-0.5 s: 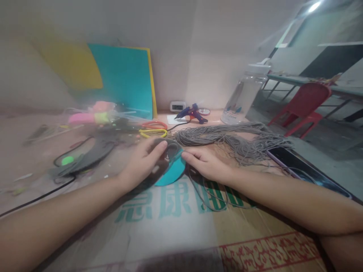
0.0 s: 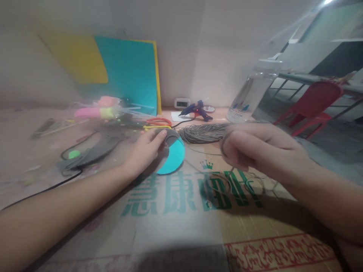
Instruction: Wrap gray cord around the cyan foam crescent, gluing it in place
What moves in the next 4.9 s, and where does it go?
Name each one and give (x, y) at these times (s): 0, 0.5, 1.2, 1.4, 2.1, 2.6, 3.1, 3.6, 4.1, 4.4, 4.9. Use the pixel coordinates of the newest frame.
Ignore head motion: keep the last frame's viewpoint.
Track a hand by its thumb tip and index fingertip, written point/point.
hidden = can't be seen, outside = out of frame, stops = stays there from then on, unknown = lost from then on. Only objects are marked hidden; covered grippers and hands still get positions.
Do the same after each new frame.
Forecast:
cyan foam crescent partly wrapped in gray cord: (177, 148) (180, 148) (187, 142) (185, 142) (186, 157) (187, 157) (188, 148) (185, 139) (181, 144) stops
blue hot glue gun: (195, 109) (195, 109) (195, 109) (195, 109) (205, 95) (214, 85) (226, 142) (223, 135) (211, 150) (209, 153) (209, 154)
loose strand of gray cord: (220, 164) (219, 195) stops
left hand: (167, 132)/(167, 140) (171, 135)/(170, 144) (182, 149)/(181, 149) (179, 148)/(176, 152) (180, 150)/(171, 162) (181, 157)/(181, 143) (175, 141)/(176, 142) (172, 137)/(169, 142) (171, 138)/(164, 143) (174, 140)/(165, 145) (174, 142)/(166, 145)
right hand: (229, 139)/(243, 171) (210, 160)/(210, 155) (191, 146)/(194, 153) (200, 132)/(200, 136) unknown

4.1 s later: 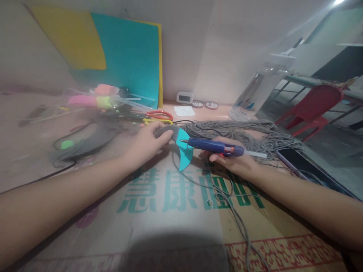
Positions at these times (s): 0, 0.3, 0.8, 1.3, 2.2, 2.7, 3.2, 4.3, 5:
left hand: (173, 132)/(165, 137) (176, 135)/(166, 139) (176, 137)/(167, 139) (176, 137)/(167, 140) (177, 137)/(167, 140) (177, 137)/(168, 140) (177, 136)/(167, 140) (177, 134)/(173, 135) (177, 134)/(173, 135)
right hand: (205, 158)/(207, 153) (202, 160)/(208, 156) (202, 160)/(210, 158) (202, 160)/(209, 158) (202, 159)/(212, 158) (202, 159)/(213, 158) (203, 158)/(214, 158) (203, 156)/(207, 153) (203, 157)/(210, 154)

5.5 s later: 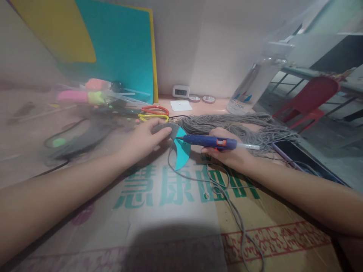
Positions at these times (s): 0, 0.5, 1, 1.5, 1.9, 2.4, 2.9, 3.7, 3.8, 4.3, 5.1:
cyan foam crescent partly wrapped in gray cord: (182, 138) (182, 138) (182, 138) (182, 139) (182, 141) (182, 140) (184, 143) (184, 145) (184, 143) (180, 124) (177, 121)
blue hot glue gun: (210, 141) (210, 141) (211, 139) (211, 138) (212, 136) (213, 135) (224, 119) (198, 92) (196, 95) (196, 98) (196, 98)
loose strand of gray cord: (218, 187) (218, 187) (218, 187) (218, 187) (218, 187) (218, 187) (218, 187) (218, 187) (218, 187) (218, 187) (220, 177)
left hand: (173, 130)/(168, 132) (173, 130)/(168, 133) (173, 130)/(168, 133) (173, 130)/(169, 133) (173, 132)/(170, 133) (173, 132)/(170, 133) (174, 133)/(170, 137) (177, 135)/(174, 138) (176, 134)/(173, 137) (167, 123)/(165, 127) (163, 120)/(160, 123)
right hand: (198, 149)/(215, 150) (200, 147)/(214, 148) (201, 146)/(216, 146) (202, 144)/(215, 145) (203, 143)/(215, 144) (202, 141)/(214, 140) (215, 124)/(214, 133) (197, 97)/(198, 98) (195, 101)/(197, 102) (210, 100)/(210, 107) (189, 152)/(183, 148)

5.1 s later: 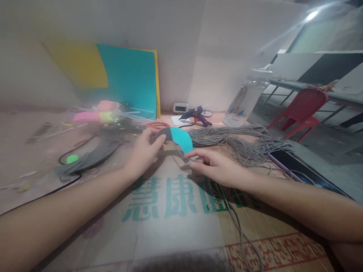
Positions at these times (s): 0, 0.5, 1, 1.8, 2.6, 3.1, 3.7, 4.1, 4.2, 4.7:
cyan foam crescent partly wrapped in gray cord: (178, 136) (182, 155) (181, 154) (183, 160) (185, 164) (186, 167) (188, 160) (188, 159) (188, 160) (191, 165)
left hand: (166, 136)/(163, 138) (174, 147)/(170, 149) (173, 145)/(169, 144) (175, 152)/(173, 154) (178, 153)/(171, 159) (180, 156)/(173, 162) (179, 151)/(173, 159) (179, 152)/(177, 153) (180, 155)/(180, 150) (186, 164)/(183, 160)
right hand: (190, 164)/(184, 160) (202, 143)/(198, 146) (199, 147)/(194, 139) (192, 154)/(192, 155) (192, 152)/(192, 153) (192, 152)/(192, 153) (197, 149)/(194, 145) (192, 156)/(195, 161) stops

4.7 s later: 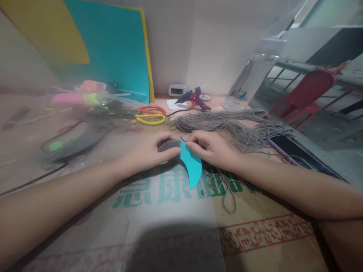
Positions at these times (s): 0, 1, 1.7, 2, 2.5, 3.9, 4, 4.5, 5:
left hand: (181, 150)/(178, 146) (178, 144)/(176, 147) (179, 145)/(176, 148) (177, 140)/(178, 147) (174, 135)/(172, 139) (172, 136)/(172, 133) (174, 135)/(174, 136) (181, 149)/(178, 150) (179, 146)/(176, 152)

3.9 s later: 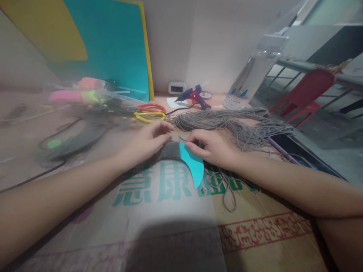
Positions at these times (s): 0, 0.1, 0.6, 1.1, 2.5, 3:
left hand: (172, 134)/(172, 131) (174, 133)/(174, 134) (182, 147)/(178, 148) (179, 144)/(176, 150) (180, 140)/(179, 133) (180, 142)/(175, 147)

